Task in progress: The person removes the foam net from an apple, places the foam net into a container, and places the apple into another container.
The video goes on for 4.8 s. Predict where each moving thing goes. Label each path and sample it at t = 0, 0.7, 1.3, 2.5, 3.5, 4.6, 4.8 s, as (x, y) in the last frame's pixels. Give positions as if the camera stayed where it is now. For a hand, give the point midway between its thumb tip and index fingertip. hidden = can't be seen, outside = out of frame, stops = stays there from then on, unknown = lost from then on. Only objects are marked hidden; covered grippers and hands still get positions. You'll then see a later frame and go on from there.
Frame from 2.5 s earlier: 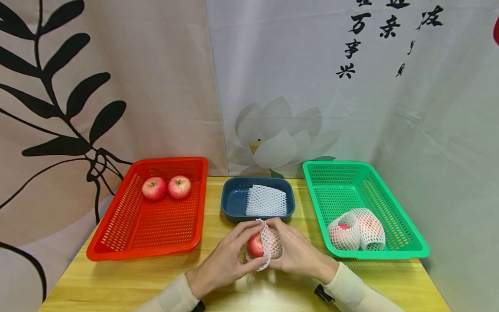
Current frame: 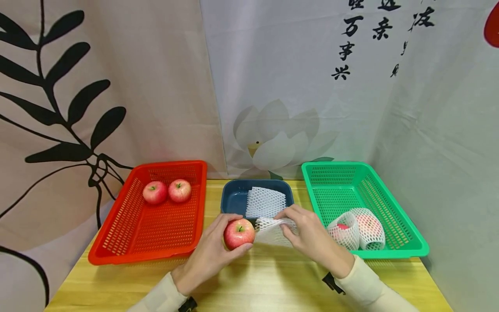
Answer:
white foam net: (274, 231) (274, 218) (271, 207) (265, 184) (260, 196) (260, 200) (260, 200)
left hand: (242, 231) (241, 232) (242, 233) (245, 237) (250, 239) stops
right hand: (274, 222) (275, 209) (273, 198) (266, 177) (260, 201) (256, 210) (257, 209)

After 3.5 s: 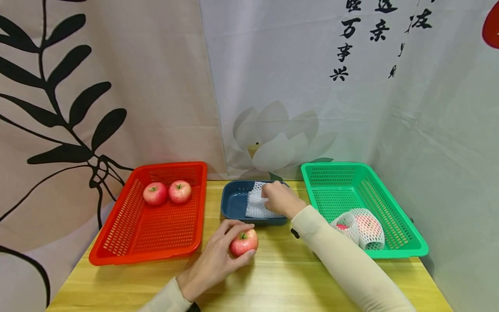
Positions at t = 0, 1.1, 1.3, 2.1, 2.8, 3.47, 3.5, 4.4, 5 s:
red apple: (243, 242) (243, 244) (242, 244) (236, 237) (226, 223) (207, 210) (206, 209) (190, 198) (178, 193)
left hand: (250, 239) (249, 241) (249, 241) (242, 233) (231, 218) (212, 205) (211, 204) (193, 194) (180, 191)
right hand: (260, 201) (256, 211) (256, 209) (264, 211) (270, 209) (282, 208) (283, 207) (300, 200) (307, 195)

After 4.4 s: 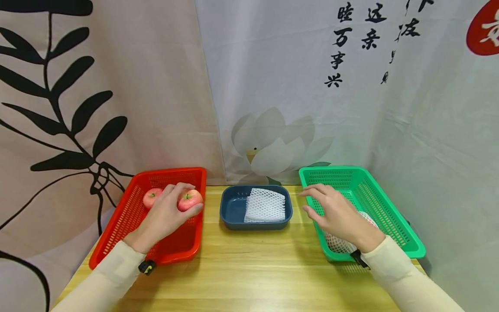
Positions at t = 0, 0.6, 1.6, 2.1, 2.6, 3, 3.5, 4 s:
red apple: (189, 202) (177, 197) (152, 215) (149, 218) stops
white foam net: (368, 219) (368, 219) (368, 219) (368, 219) (368, 219) (368, 219) (368, 219) (364, 233)
left hand: (193, 198) (179, 195) (155, 207) (152, 214) (152, 209) (161, 201) (178, 197) (204, 201)
right hand: (297, 202) (305, 198) (320, 193) (328, 194) (337, 198) (343, 205) (347, 212) (347, 217)

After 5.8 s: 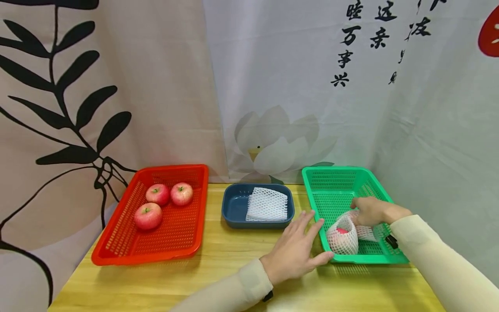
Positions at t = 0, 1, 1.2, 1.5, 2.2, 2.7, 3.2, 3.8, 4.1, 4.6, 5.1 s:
red apple: (362, 223) (358, 221) (354, 214) (350, 203) (336, 193) (326, 194) (311, 203) (293, 219) (284, 232) (270, 249) (266, 254)
white foam net: (364, 227) (363, 227) (357, 217) (349, 205) (334, 193) (322, 194) (308, 203) (290, 219) (280, 232) (267, 249) (264, 254)
right hand: (346, 213) (347, 221) (345, 214) (342, 203) (328, 193) (317, 193) (304, 200) (285, 217) (276, 230) (262, 250) (258, 252)

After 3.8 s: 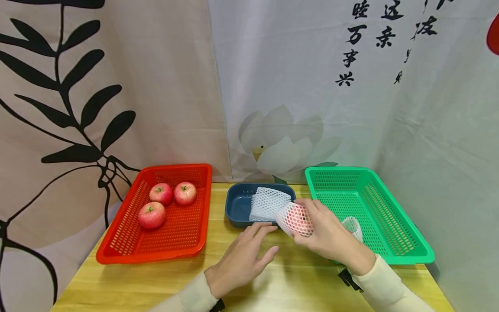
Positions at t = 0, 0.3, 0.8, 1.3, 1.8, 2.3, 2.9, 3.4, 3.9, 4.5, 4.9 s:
red apple: (298, 219) (289, 232) (275, 249) (270, 254) (270, 255) (271, 251) (269, 253) (267, 256) (268, 257) (266, 255) (262, 253)
white foam net: (295, 219) (285, 232) (272, 249) (268, 254) (267, 255) (268, 252) (271, 253) (271, 261) (274, 262) (272, 260) (271, 258)
left hand: (273, 237) (261, 236) (251, 239) (249, 246) (248, 249) (253, 248) (260, 247) (263, 250) (263, 257) (262, 253) (258, 253)
right hand: (289, 217) (280, 230) (266, 250) (262, 252) (262, 253) (263, 251) (263, 252) (265, 254) (269, 256) (272, 256) (274, 255)

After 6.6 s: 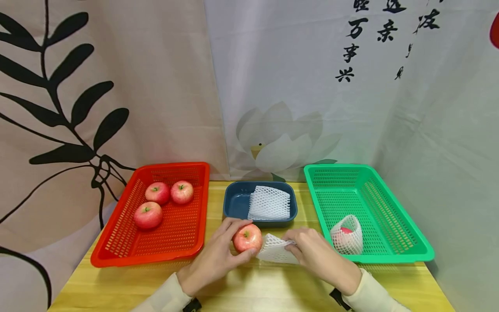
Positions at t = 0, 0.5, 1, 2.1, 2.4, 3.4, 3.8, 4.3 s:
red apple: (247, 238) (246, 239) (244, 238) (245, 236) (246, 236) (247, 234) (242, 230) (233, 222)
white foam net: (278, 250) (282, 229) (279, 204) (264, 175) (261, 186) (265, 200) stops
left hand: (249, 236) (249, 236) (247, 236) (248, 233) (248, 233) (249, 231) (245, 227) (235, 218)
right hand: (279, 246) (286, 224) (283, 199) (267, 175) (263, 190) (257, 202) (258, 200) (261, 199)

